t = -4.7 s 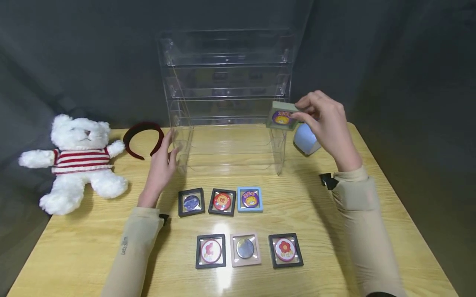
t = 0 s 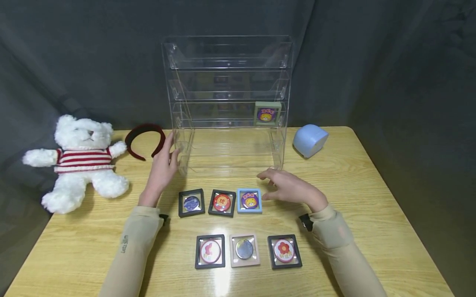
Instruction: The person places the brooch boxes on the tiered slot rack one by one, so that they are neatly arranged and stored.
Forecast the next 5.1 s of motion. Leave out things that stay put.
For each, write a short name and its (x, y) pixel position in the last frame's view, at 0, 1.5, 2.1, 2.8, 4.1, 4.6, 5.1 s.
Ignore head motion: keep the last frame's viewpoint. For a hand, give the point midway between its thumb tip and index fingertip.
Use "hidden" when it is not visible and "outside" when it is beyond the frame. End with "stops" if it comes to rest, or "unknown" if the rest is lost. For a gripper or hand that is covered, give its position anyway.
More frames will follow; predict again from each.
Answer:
light blue brooch box with purple badge: (249, 200) (252, 201) (254, 200) (256, 178) (248, 139) (244, 125) (241, 110)
right hand: (263, 189) (260, 206) (261, 196) (266, 174) (259, 133) (257, 117) (252, 101)

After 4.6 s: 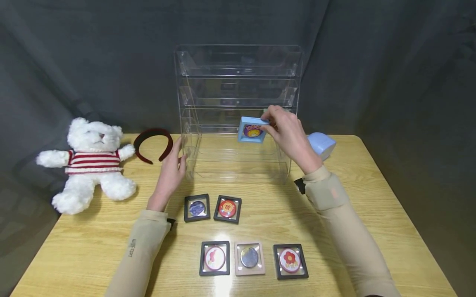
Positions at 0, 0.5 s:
light blue brooch box with purple badge: (253, 130) (250, 116)
right hand: (265, 123) (261, 108)

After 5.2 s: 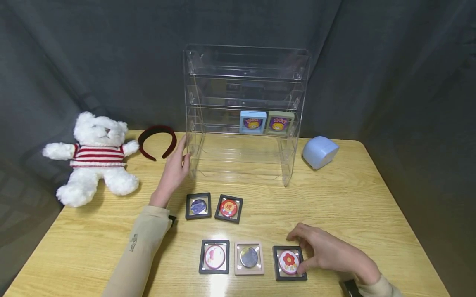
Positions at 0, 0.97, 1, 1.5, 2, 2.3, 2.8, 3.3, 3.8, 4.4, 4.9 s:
black brooch box with red flower on white badge: (289, 262) (288, 263) (288, 262) (288, 261) (289, 253) (287, 243) (280, 219) (277, 201) (273, 187) (267, 174) (255, 154)
right hand: (294, 261) (294, 271) (294, 271) (297, 271) (294, 250) (293, 236) (289, 214) (288, 198) (284, 184) (277, 170) (265, 149)

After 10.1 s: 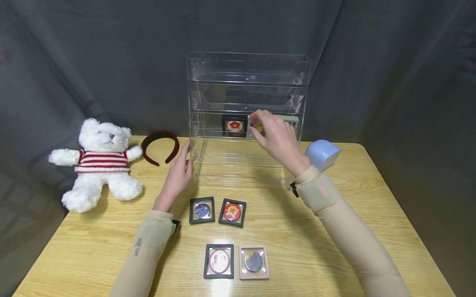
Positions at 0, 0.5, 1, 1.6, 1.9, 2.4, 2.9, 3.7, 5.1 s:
right hand: (251, 124) (252, 143) (250, 168) (248, 196) (246, 201) (244, 207) (241, 213) (241, 216) (241, 219)

